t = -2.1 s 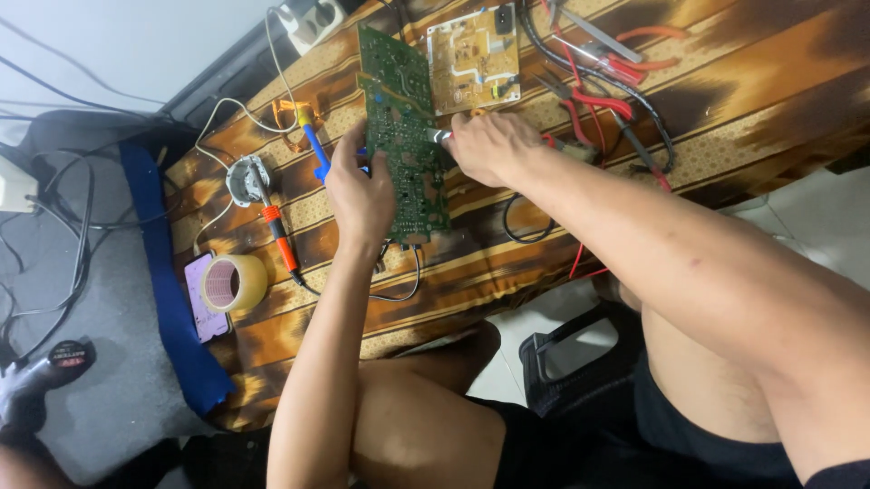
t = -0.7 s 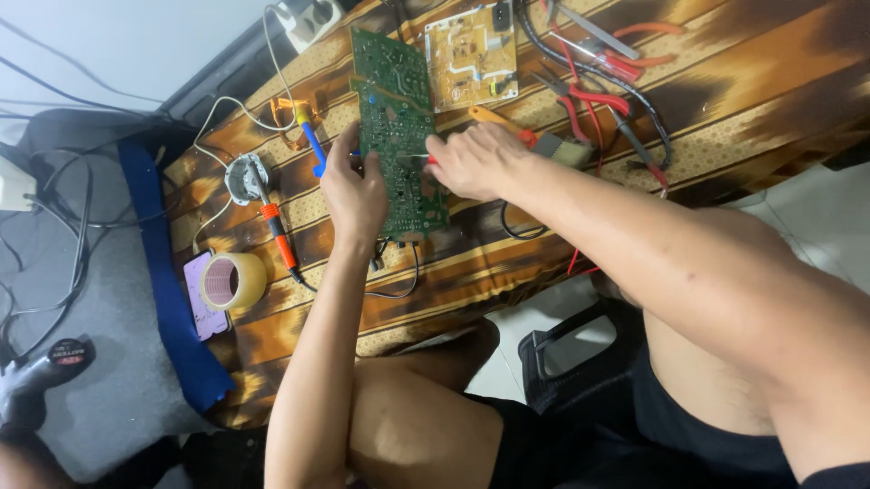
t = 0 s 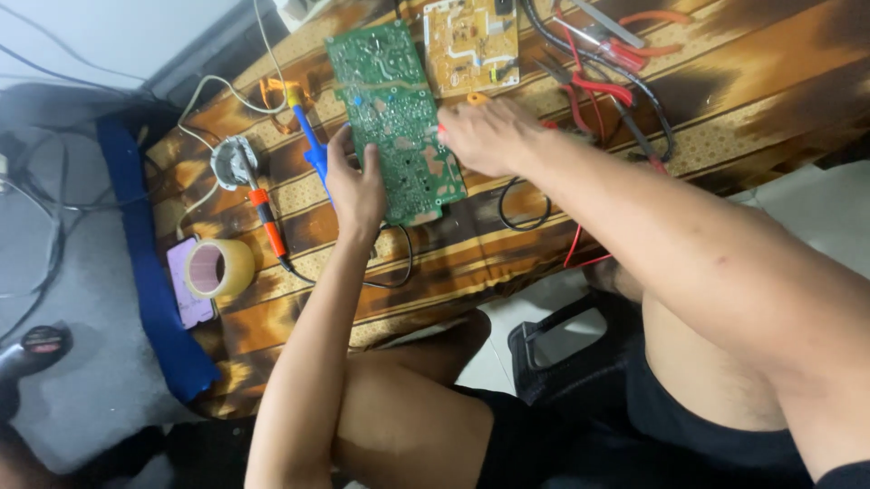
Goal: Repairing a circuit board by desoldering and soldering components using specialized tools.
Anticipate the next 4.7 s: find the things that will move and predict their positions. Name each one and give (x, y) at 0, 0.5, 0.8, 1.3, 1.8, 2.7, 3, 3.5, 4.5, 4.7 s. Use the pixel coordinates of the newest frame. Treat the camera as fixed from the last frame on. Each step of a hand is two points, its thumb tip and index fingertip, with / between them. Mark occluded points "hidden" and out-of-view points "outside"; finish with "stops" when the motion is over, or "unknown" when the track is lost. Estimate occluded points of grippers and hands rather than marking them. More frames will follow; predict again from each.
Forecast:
red utility knife: (443, 130) (433, 122) (435, 119) (437, 115) (440, 110) (514, 184) (508, 187) (505, 202) stops
left hand: (371, 145)/(346, 127) (413, 164)/(355, 124) stops
right hand: (438, 134)/(451, 131) (438, 122)/(441, 115) (454, 122)/(446, 116) (454, 124)/(452, 126) (456, 114)/(447, 105) (440, 133)/(444, 139) (438, 141)/(445, 142) (442, 140)/(435, 118) (439, 155)/(449, 154) (430, 148)/(442, 148)

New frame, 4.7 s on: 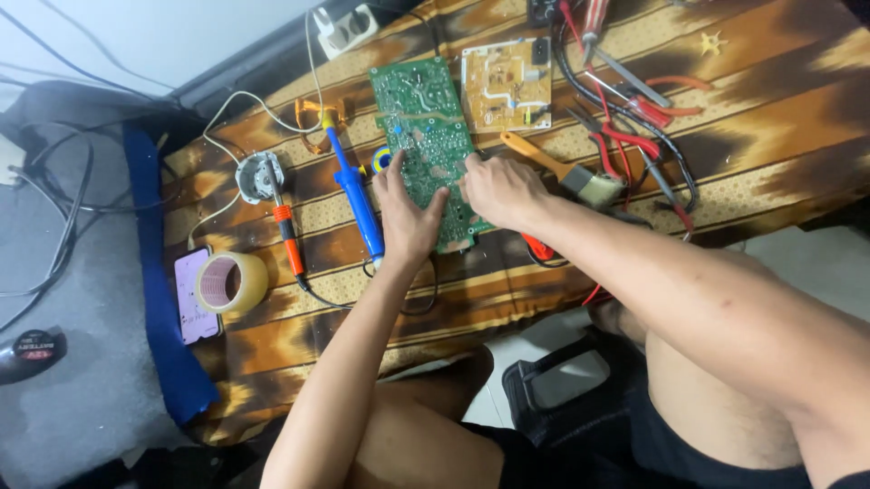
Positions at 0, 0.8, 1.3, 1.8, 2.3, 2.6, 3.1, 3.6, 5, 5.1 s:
red utility knife: (534, 244) (528, 235) (526, 236) (536, 244) (539, 235) (537, 226) (539, 225) stops
right hand: (466, 181)/(475, 182) (466, 180)/(472, 179) (468, 185)/(475, 185) (469, 192)/(480, 199) (469, 178)/(474, 180) (470, 170)/(474, 178) (472, 171)/(478, 182) (468, 171)/(481, 190) (467, 168)/(476, 177) (469, 170)/(477, 180)

